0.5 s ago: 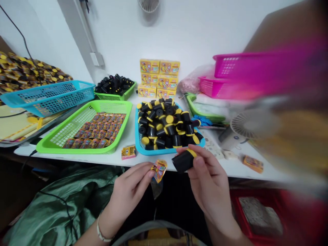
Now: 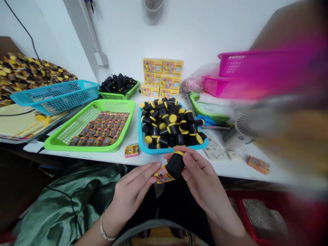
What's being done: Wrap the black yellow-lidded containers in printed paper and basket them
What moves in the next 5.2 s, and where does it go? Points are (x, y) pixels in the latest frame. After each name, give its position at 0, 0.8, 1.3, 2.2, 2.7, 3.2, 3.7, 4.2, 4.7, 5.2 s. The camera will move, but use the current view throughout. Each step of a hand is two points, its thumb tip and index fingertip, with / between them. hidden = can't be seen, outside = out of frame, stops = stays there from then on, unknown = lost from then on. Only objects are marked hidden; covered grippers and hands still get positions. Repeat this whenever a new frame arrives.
black container with yellow lid: (175, 165) (164, 169) (165, 179) (157, 171) (153, 183) (156, 169) (163, 171) (149, 165) (150, 177) (150, 188)
yellow printed paper wrapper: (163, 176) (152, 180) (155, 179) (154, 178) (154, 178) (154, 179) (150, 175) (147, 171) hidden hidden
left hand: (152, 176)/(161, 166) (164, 181)/(161, 167) (171, 187)/(166, 169) (174, 181)/(161, 149) (172, 198)/(172, 155) (170, 175)/(156, 148) (153, 169)/(159, 148) (159, 167)/(144, 139) (167, 187)/(157, 144) (175, 212)/(169, 148)
right hand: (184, 153)/(174, 149) (168, 174)/(174, 171) (174, 182)/(172, 163) (159, 188)/(155, 169) (159, 197)/(151, 179) (161, 186)/(158, 162) (163, 177)/(159, 165) (153, 192)/(154, 157) (158, 188)/(150, 181) (160, 202)/(148, 196)

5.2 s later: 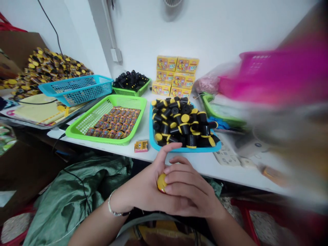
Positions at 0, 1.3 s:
left hand: (186, 209)/(182, 147) (136, 113)/(134, 112)
right hand: (172, 197)/(163, 190) (185, 140)/(181, 140)

